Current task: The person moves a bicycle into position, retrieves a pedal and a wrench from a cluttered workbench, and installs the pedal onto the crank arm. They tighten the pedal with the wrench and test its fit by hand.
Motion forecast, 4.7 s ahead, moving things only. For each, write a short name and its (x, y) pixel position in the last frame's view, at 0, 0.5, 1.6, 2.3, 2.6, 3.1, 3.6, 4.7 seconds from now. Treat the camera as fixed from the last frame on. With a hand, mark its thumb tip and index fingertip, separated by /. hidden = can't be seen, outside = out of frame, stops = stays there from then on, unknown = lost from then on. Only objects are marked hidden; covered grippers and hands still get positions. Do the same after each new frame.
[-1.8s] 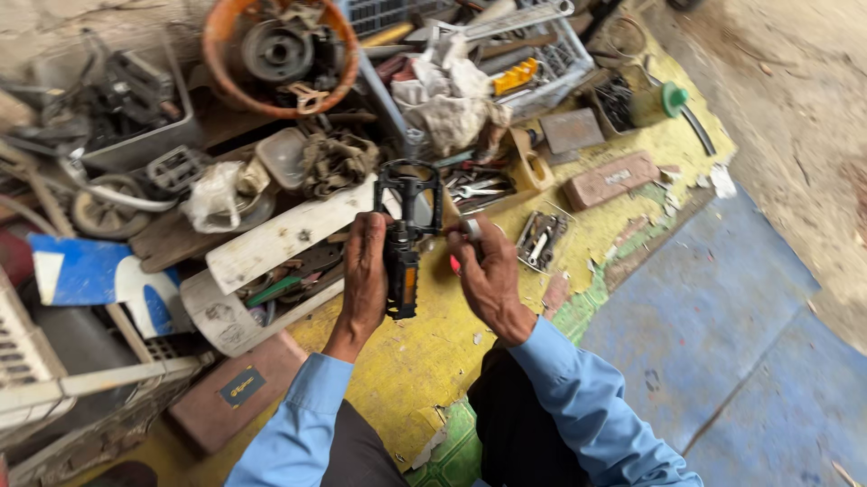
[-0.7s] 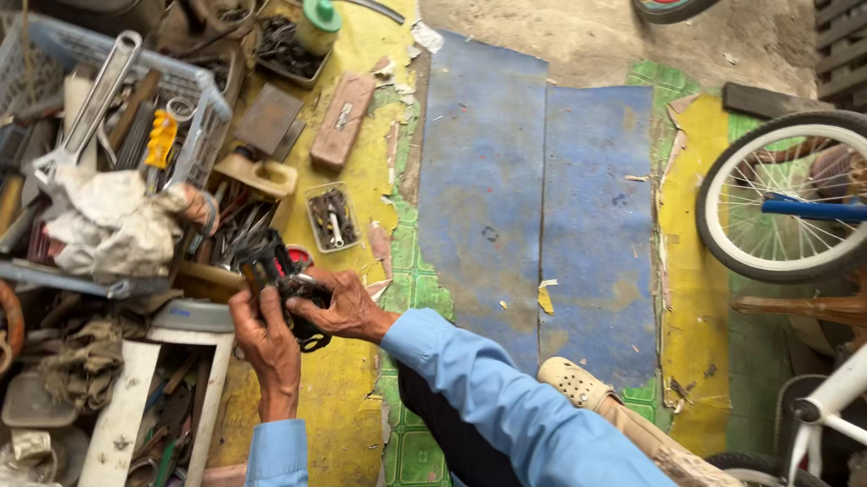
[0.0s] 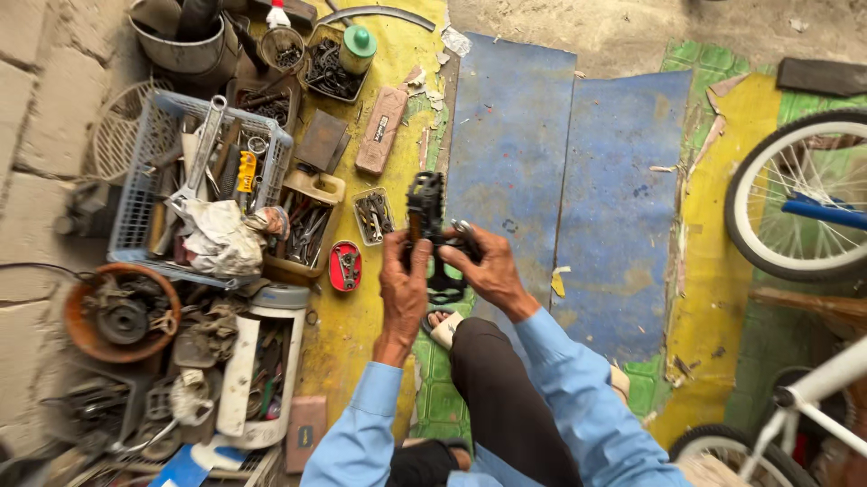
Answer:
black bicycle pedal: (448, 275) (541, 187) outside outside outside outside (816, 308) (681, 302)
black bicycle pedal: (425, 210) (560, 75) outside outside outside outside outside (712, 285)
silver combination wrench: (466, 237) (600, 160) outside outside outside outside (822, 334) (688, 325)
left hand: (424, 243)/(421, 236) (544, 114)/(535, 111) outside outside outside outside outside/(857, 295) (711, 289)/(701, 287)
right hand: (445, 252)/(445, 238) (562, 151)/(565, 143) outside outside outside outside (832, 315)/(823, 319) (706, 313)/(695, 312)

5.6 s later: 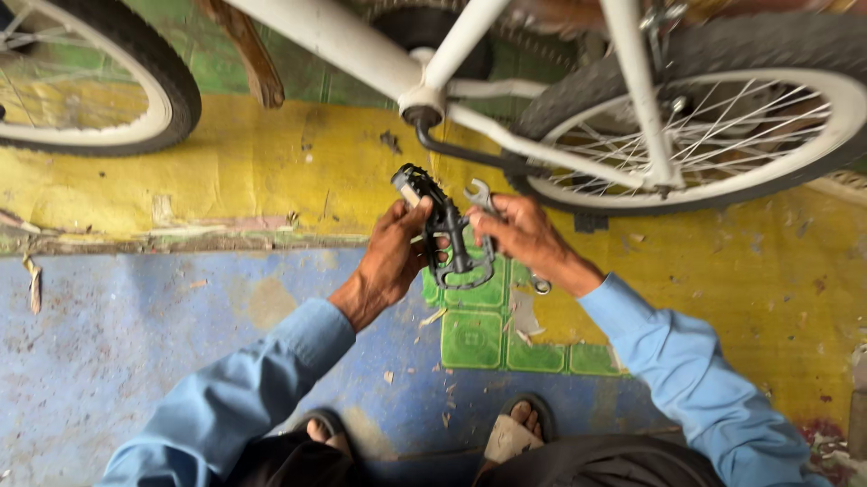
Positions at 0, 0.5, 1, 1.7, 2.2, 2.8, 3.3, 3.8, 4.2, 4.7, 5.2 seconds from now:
black bicycle pedal: (461, 253) (470, 230) (478, 216) (450, 233) (466, 270) (418, 264) (405, 260) (425, 261) (432, 284) (408, 269) (424, 303)
black bicycle pedal: (417, 192) (430, 179) (423, 190) (482, 194) (501, 195) (447, 186) (458, 185) (469, 184) (480, 189) (459, 168) (474, 209)
silver combination wrench: (509, 235) (504, 207) (509, 217) (519, 218) (525, 250) (520, 237) (485, 258) (491, 242) (513, 285) (523, 293) (526, 222)
left hand: (423, 201)/(433, 208) (454, 229)/(445, 217) (453, 235)/(446, 229) (473, 245)/(442, 215) (469, 249)/(450, 196) (415, 201)/(463, 196) (411, 188)/(472, 192) (425, 193)/(468, 205) (437, 205)/(476, 208) (410, 183)/(458, 197) (450, 233)/(471, 249)
right hand: (475, 221)/(471, 223) (491, 225)/(490, 208) (493, 235)/(497, 214) (483, 236)/(485, 209) (517, 217)/(515, 217) (485, 236)/(487, 233) (460, 253)/(455, 225) (477, 247)/(473, 233) (485, 275)/(482, 263) (487, 273)/(479, 249) (486, 217)/(491, 216)

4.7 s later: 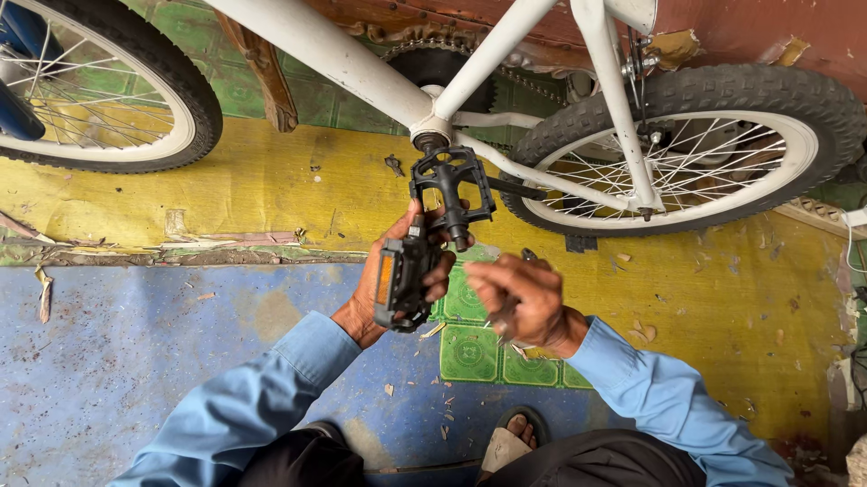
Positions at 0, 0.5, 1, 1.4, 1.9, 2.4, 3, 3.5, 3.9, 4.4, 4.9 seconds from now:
black bicycle pedal: (402, 281) (415, 318) (417, 294) (413, 285) (431, 282) (440, 276) (451, 270) (455, 286) (506, 271) stops
black bicycle pedal: (452, 188) (465, 228) (486, 218) (463, 259) hidden hidden (448, 263) stops
silver combination wrench: (511, 306) (514, 242) (530, 232) (481, 255) (484, 262) (487, 270) (490, 292) (497, 287) (554, 272) (560, 276) (550, 280)
left hand: (407, 201)/(451, 216) (442, 251)/(462, 268) (423, 233)/(437, 251) (398, 230)/(412, 256) (419, 243)/(423, 245) (426, 246)/(436, 239) (436, 246)/(440, 244) (430, 208)/(432, 219) (484, 231)/(493, 226) (500, 229)/(508, 233) (501, 224)/(504, 228)
right hand: (477, 286)/(470, 262) (477, 236)/(481, 236) (496, 224)/(501, 226) (467, 263)/(479, 260) (464, 275)/(459, 268) (454, 273)/(459, 260) (466, 278)/(474, 259) (468, 284)/(473, 269) (530, 249)/(526, 254) (533, 238)/(529, 250) (534, 239)/(531, 251)

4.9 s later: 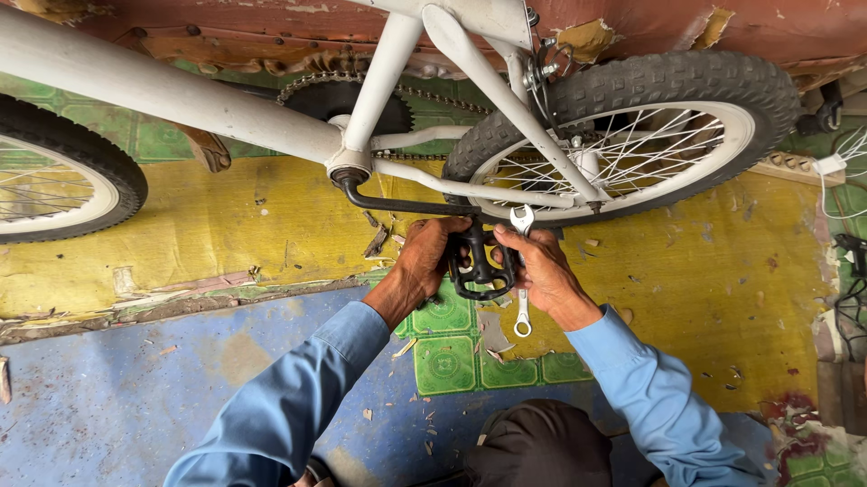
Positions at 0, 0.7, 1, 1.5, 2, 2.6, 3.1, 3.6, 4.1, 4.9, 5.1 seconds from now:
black bicycle pedal: (480, 264) (483, 260) (481, 260) (476, 255) (487, 257) (495, 257) (486, 258) (483, 262) (478, 267) (498, 263) (495, 265)
silver combination wrench: (522, 271) (519, 272) (510, 278) (540, 282) (520, 309) (541, 300) (531, 328) (531, 336) (534, 320) (526, 322) (547, 309)
right hand: (500, 232)/(500, 244) (498, 236)/(494, 247) (494, 235)/(480, 228) (493, 287)/(504, 272) (487, 301)/(501, 281) (506, 293)/(510, 291) (512, 290)/(499, 289) (513, 296)/(493, 299) (512, 285)/(514, 291) (509, 282)/(489, 286) (546, 268)/(530, 276)

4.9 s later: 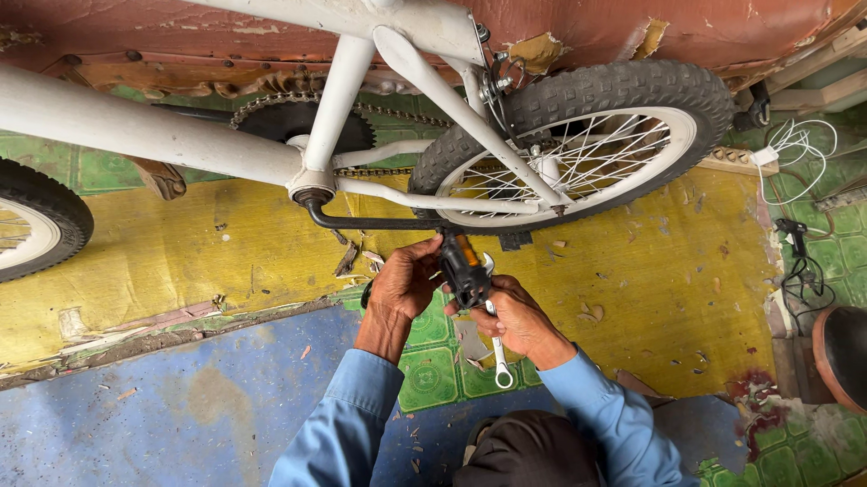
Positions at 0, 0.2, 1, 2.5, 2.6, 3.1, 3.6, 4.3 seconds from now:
black bicycle pedal: (463, 269) (461, 271) (449, 270) (446, 273) (451, 275) (444, 272) (443, 278) (437, 277)
silver combination wrench: (496, 325) (515, 309) (500, 327) (493, 224) (476, 217) (454, 209) (597, 254) (754, 235)
left hand: (436, 237)/(441, 242) (436, 236)/(440, 238) (418, 231)/(428, 236) (439, 252)/(434, 236) (441, 254)/(436, 239) (438, 253)/(434, 237) (439, 257)/(435, 243) (438, 248)/(432, 248)
right hand: (475, 287)/(457, 293) (510, 269)/(495, 279) (482, 289)/(480, 295) (476, 232)/(474, 217) (457, 224)/(449, 209) (440, 222)/(429, 212) (588, 231)/(577, 245) (673, 210)/(661, 218)

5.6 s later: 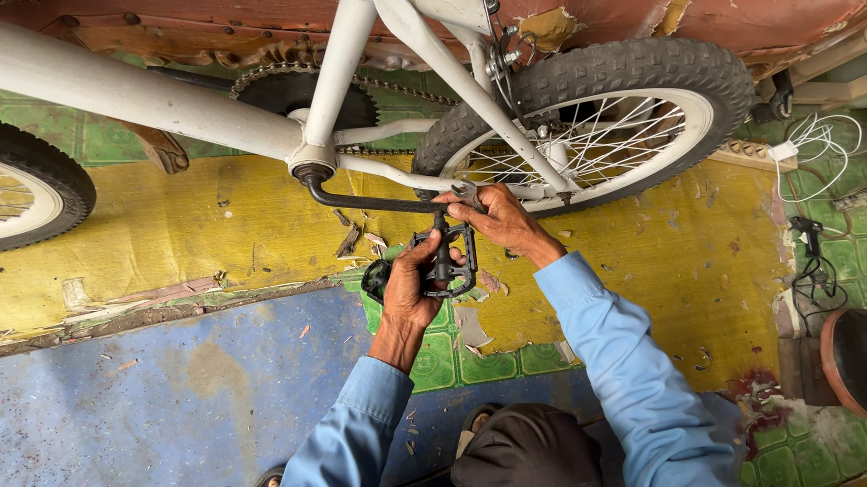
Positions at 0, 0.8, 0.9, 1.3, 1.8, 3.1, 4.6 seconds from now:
black bicycle pedal: (444, 261) (450, 265) (453, 264) (452, 263) (451, 263) (464, 259) (463, 266)
silver combination wrench: (477, 204) (491, 284) (489, 285) (483, 290) (476, 299) (478, 360) (473, 381)
left hand: (433, 231)/(444, 236) (445, 236)/(438, 229) (450, 234)/(440, 228) (422, 220)/(439, 225) (434, 228)/(452, 224) (470, 209)/(456, 217) (456, 237)/(455, 238)
right hand: (447, 211)/(435, 202) (465, 254)/(471, 261) (467, 255)/(473, 262) (468, 253)/(466, 263) (466, 255)/(460, 268) (479, 288)/(465, 297) (505, 305)/(477, 313)

